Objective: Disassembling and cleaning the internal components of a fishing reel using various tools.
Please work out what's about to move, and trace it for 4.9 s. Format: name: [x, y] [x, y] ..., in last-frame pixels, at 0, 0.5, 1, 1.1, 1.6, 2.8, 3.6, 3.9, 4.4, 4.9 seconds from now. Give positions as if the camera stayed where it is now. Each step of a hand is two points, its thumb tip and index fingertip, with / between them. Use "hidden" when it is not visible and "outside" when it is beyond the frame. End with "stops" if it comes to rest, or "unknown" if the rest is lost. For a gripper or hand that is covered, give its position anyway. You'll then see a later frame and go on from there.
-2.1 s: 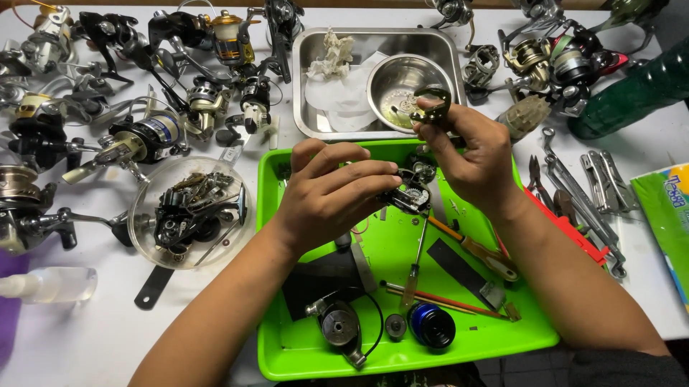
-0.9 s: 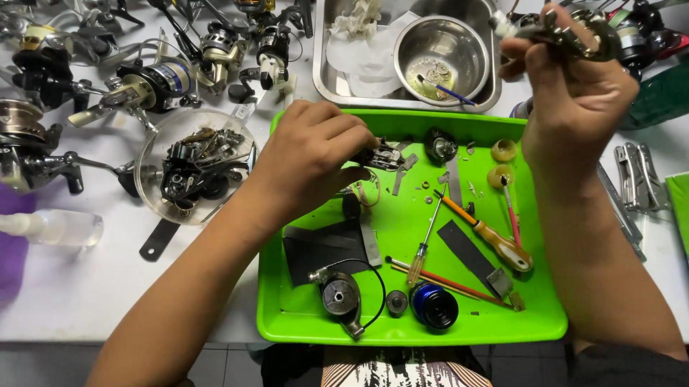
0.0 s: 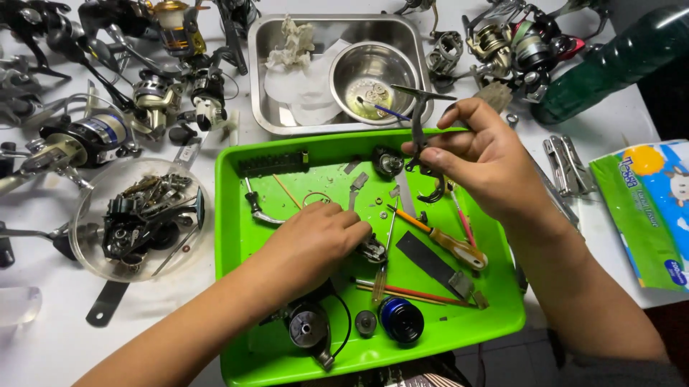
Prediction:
dark metal reel frame with foot: [420, 151] [385, 140] [390, 70] [365, 54] [368, 87] [322, 72] [253, 47] [265, 48] [308, 62] [329, 78]
crumpled soiled tissue: [291, 45] [291, 45] [291, 45] [291, 45] [291, 45] [291, 45] [291, 45] [298, 38] [326, 58] [344, 72]
left hand: [340, 247]/[348, 242] [342, 233]/[362, 202] [359, 92]/[358, 87] [358, 87]/[348, 105] [362, 112]/[362, 104] [320, 100]/[318, 104] [259, 79]/[270, 75] [271, 80]/[281, 85] [308, 90]/[305, 105] [327, 107]/[331, 113]
right hand: [426, 153]/[443, 130] [391, 142]/[381, 115] [424, 47]/[402, 71] [431, 34]/[409, 51] [389, 74]/[381, 89] [428, 109]/[432, 88] [347, 30]/[326, 11] [306, 30]/[301, 25] [339, 57]/[338, 55] [343, 80]/[359, 43]

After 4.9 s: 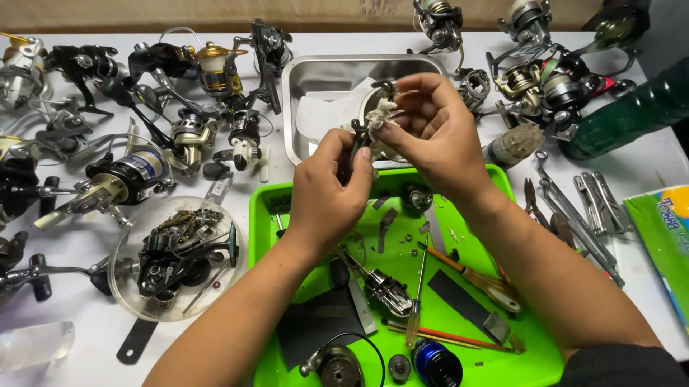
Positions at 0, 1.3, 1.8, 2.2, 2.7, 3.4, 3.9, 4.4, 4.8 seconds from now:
dark metal reel frame with foot: [364, 124] [371, 139] [378, 148] [386, 156] [379, 136] [390, 154] [391, 153] [383, 140] [384, 138]
crumpled soiled tissue: [380, 120] [401, 133] [410, 142] [419, 151] [422, 121] [406, 136] [406, 126] [404, 140] [403, 143]
left hand: [362, 152]/[364, 157] [369, 161]/[371, 164] [374, 173]/[360, 177] [381, 176]/[376, 175] [364, 159]/[365, 164] [379, 174]/[381, 169] [377, 171]/[383, 169] [366, 162]/[375, 160] [368, 162]/[379, 159]
right hand: [378, 126]/[393, 91] [394, 116]/[395, 102] [400, 123]/[412, 118] [404, 126]/[420, 127] [424, 100]/[416, 94] [418, 110]/[409, 117] [429, 100]/[419, 103] [409, 101]/[400, 114] [410, 104]/[400, 117]

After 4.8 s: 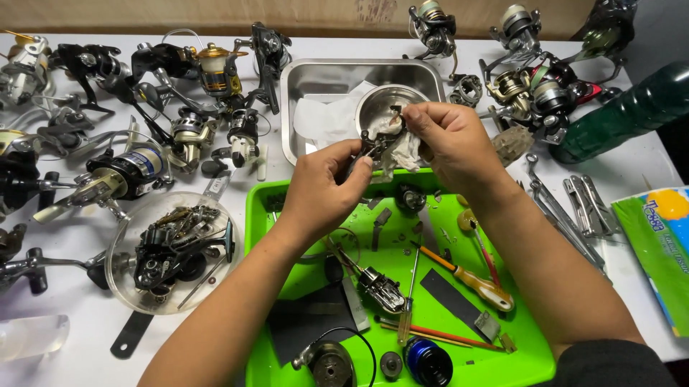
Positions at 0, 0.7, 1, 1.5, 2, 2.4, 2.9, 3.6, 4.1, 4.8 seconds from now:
dark metal reel frame with foot: [379, 140] [377, 143] [375, 139] [378, 141] [380, 144] [380, 142] [371, 139] [371, 138] [367, 125] [379, 135]
crumpled soiled tissue: [396, 142] [391, 133] [389, 136] [389, 138] [390, 139] [391, 136] [379, 117] [414, 77] [408, 82] [395, 129]
left hand: [364, 163]/[374, 159] [365, 165]/[374, 163] [364, 162]/[376, 155] [366, 162]/[375, 158] [368, 163]/[378, 158] [366, 160]/[372, 151] [359, 150]/[367, 128] [358, 147]/[358, 131] [345, 134]/[347, 123] [355, 138]/[366, 132]
right hand: [404, 107]/[394, 119] [406, 105]/[396, 114] [398, 117]/[392, 130] [392, 132]/[396, 140] [382, 144]/[389, 145] [389, 128]/[394, 140] [422, 125]/[399, 120] [443, 88]/[446, 83] [425, 103]/[425, 85] [403, 115]/[398, 121]

